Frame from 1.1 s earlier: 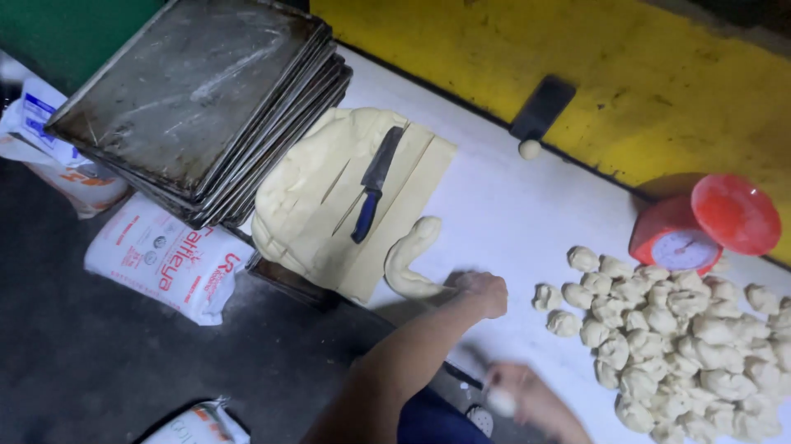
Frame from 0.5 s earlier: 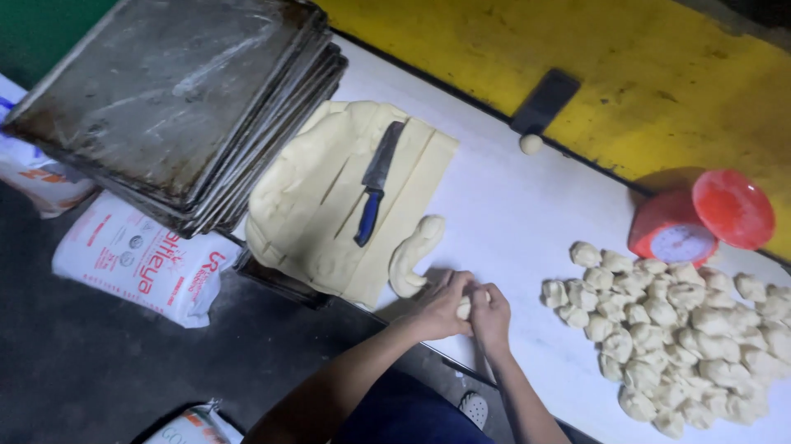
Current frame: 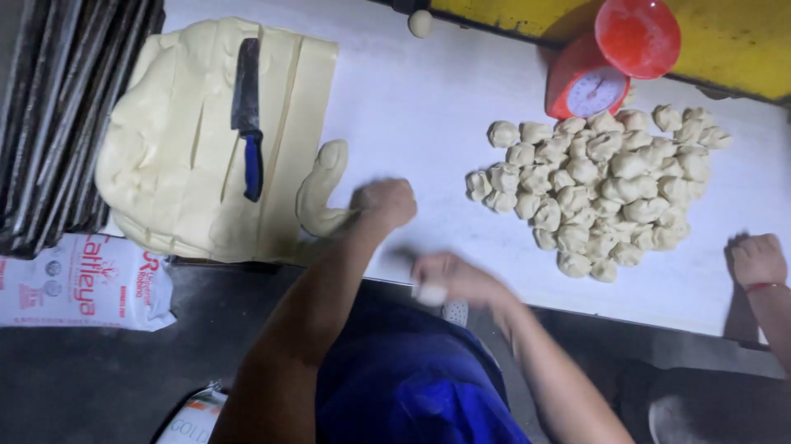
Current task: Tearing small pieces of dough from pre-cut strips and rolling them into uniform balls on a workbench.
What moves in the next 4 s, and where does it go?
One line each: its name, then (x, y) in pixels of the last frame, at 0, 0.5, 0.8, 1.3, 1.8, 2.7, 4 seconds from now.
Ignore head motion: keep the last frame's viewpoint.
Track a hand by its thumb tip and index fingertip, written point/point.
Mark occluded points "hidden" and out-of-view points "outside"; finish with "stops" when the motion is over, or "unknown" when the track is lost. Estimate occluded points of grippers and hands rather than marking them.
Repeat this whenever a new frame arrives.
rope of dough: (311, 200) (308, 195) (313, 197) (321, 195) (340, 221) (420, 239) (407, 247)
small torn dough piece: (430, 294) (489, 213) stops
small torn dough piece: hidden hidden hidden (417, 232) (473, 143) stops
left hand: (410, 206)/(404, 210) (378, 233)/(374, 210) (388, 226)/(385, 205) (426, 204)/(404, 197) (365, 157)/(345, 124) (417, 253)/(415, 226) (465, 268)/(467, 243)
right hand: (421, 257)/(409, 259) (394, 192)/(386, 197) (389, 195)/(387, 203) (424, 243)/(425, 230) (359, 239)/(367, 201) (412, 262)/(417, 234) (476, 269)/(490, 244)

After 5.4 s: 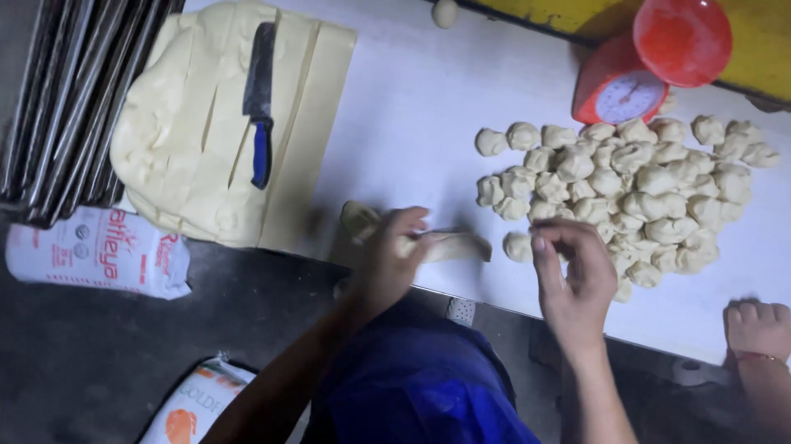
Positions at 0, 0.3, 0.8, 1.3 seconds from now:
rope of dough: (418, 243) (418, 243) (401, 244) (413, 244)
left hand: (432, 243)/(429, 216) (282, 210)/(287, 207) (337, 198)/(339, 187) (349, 191)/(349, 186)
right hand: (537, 237)/(537, 238) (429, 307)/(427, 273) (402, 129)/(402, 130) (449, 15)/(457, 4)

